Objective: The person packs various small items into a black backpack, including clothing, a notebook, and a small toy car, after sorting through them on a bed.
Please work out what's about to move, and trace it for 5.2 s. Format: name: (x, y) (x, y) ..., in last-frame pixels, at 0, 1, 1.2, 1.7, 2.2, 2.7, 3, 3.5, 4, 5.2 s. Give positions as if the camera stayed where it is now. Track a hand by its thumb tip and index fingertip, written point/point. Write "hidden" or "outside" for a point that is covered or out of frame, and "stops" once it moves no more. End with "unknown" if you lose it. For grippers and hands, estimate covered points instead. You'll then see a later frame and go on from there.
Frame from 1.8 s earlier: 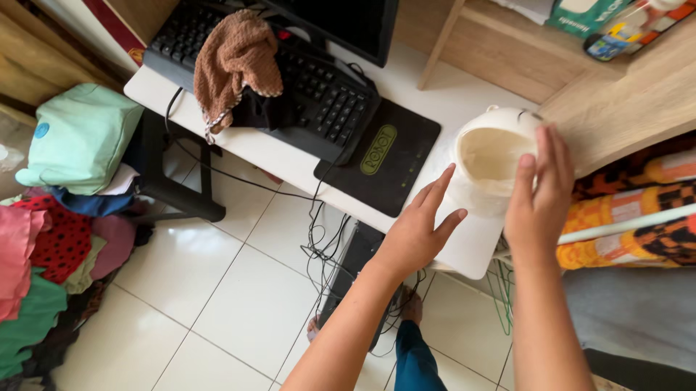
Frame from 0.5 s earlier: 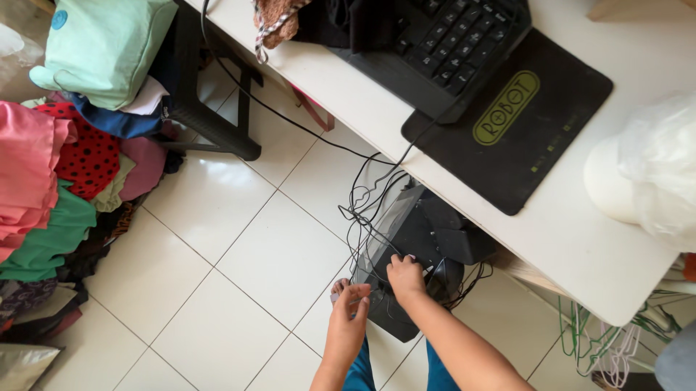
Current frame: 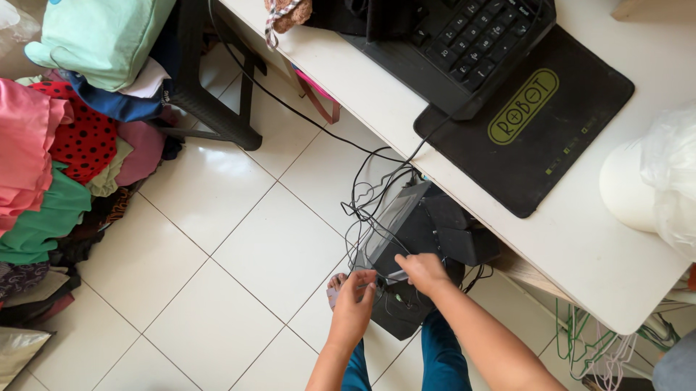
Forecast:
small clear bottle with pink cap: (396, 276) (355, 273) (361, 275) (363, 263) (356, 271) (347, 285) outside hidden hidden hidden
small white cleaning brush: (429, 270) (414, 273) (414, 276) (413, 271) (412, 266) (418, 259) outside hidden hidden hidden
left hand: (373, 287)/(372, 278) (366, 263)/(353, 262) (358, 260)/(356, 259) (352, 257)/(348, 251) (354, 274)/(341, 263) (352, 297)/(336, 261) outside unknown
right hand: (411, 276)/(405, 265) (428, 266)/(423, 264) (430, 274)/(424, 271) (428, 270)/(425, 264) (417, 270)/(421, 267) (425, 267)/(415, 262) outside unknown

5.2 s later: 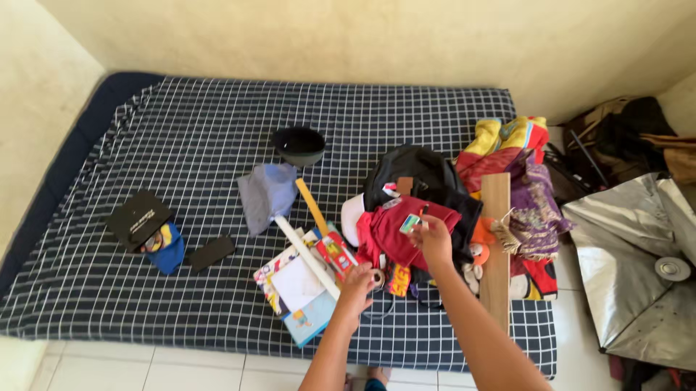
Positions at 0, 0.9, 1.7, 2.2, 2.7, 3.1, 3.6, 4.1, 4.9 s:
small black cloth: hidden hidden hidden hidden hidden hidden hidden outside (465, 278)
left hand: (369, 273)/(370, 267) outside unknown
right hand: (423, 226)/(422, 217) outside unknown

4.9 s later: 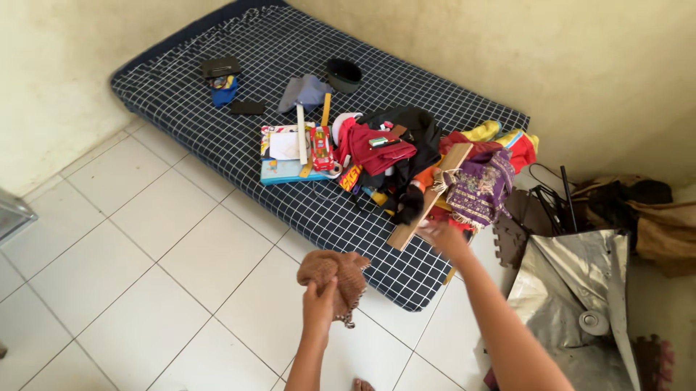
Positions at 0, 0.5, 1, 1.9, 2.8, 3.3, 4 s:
small white cleaning brush: hidden hidden hidden (376, 229) outside hidden hidden
brown knitted cloth: (335, 278) (452, 230) (509, 190) hidden hidden hidden hidden
small black cloth: (411, 204) (411, 182) (411, 182) (411, 182) hidden hidden hidden
left hand: (335, 277)/(333, 279) (455, 229)/(449, 230) (429, 193)/(427, 194) (328, 271)/(325, 271) outside unknown
right hand: (422, 231)/(423, 223) (456, 234)/(461, 229) (509, 197)/(515, 198) (376, 225)/(376, 220) outside unknown

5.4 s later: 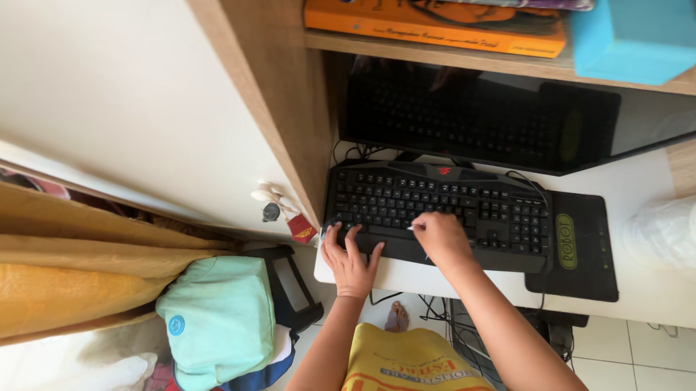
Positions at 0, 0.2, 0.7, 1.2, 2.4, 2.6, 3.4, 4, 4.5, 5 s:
small white cleaning brush: (412, 228) (385, 225) (394, 218) (372, 188) (410, 175) (480, 186) (478, 180) (472, 194) (477, 226) (480, 249)
left hand: (382, 245)/(355, 227) (385, 245)/(349, 225) (385, 245)/(350, 222) (382, 246)/(349, 221) (384, 248)/(352, 221) (384, 244)/(351, 218) (381, 243)/(348, 219) (410, 247)/(383, 207) (411, 251)/(377, 207) (414, 252)/(383, 207)
right hand: (414, 226)/(413, 224) (394, 227)/(394, 223) (398, 218)/(397, 217) (377, 193)/(377, 188) (422, 179)/(415, 177) (487, 192)/(481, 191) (489, 183)/(484, 183) (484, 196)/(475, 193) (483, 228)/(479, 228) (488, 251)/(486, 248)

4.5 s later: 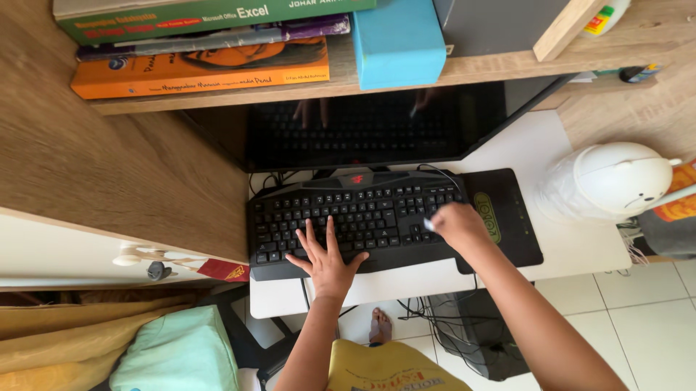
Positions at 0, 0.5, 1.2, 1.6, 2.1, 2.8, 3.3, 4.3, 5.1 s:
small white cleaning brush: (430, 224) (434, 247) (455, 206) (453, 191) (421, 191) (443, 239) (441, 242) (437, 218) (416, 214)
left hand: (368, 257)/(329, 218) (372, 258)/(334, 217) (368, 259)/(330, 218) (371, 264)/(334, 225) (367, 267)/(330, 228) (359, 263)/(317, 230) (358, 266)/(318, 232) (349, 264)/(325, 236) (352, 265)/(326, 236)
right hand: (435, 225)/(432, 225) (441, 248)/(440, 245) (467, 208)/(466, 207) (462, 194)/(459, 192) (431, 192)/(428, 192) (453, 242)/(451, 237) (445, 248)/(444, 241) (442, 219)/(443, 213) (419, 216)/(418, 216)

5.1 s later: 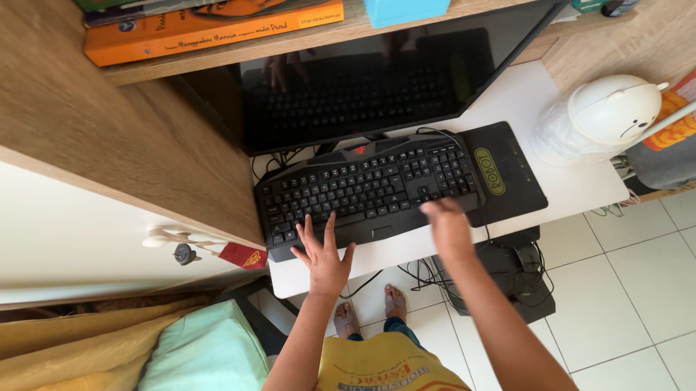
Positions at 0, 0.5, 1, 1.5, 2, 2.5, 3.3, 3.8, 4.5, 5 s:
small white cleaning brush: (425, 207) (439, 210) (405, 255) (414, 298) (449, 357) outside hidden hidden hidden hidden
left hand: (354, 246)/(334, 214) (351, 251)/(331, 220) (383, 257)/(384, 246) (374, 244)/(378, 243) (446, 353)/(451, 358) outside unknown
right hand: (428, 210)/(427, 210) (446, 217)/(444, 214) (412, 264)/(411, 254) (407, 303)/(420, 296) (450, 375)/(443, 369) outside unknown

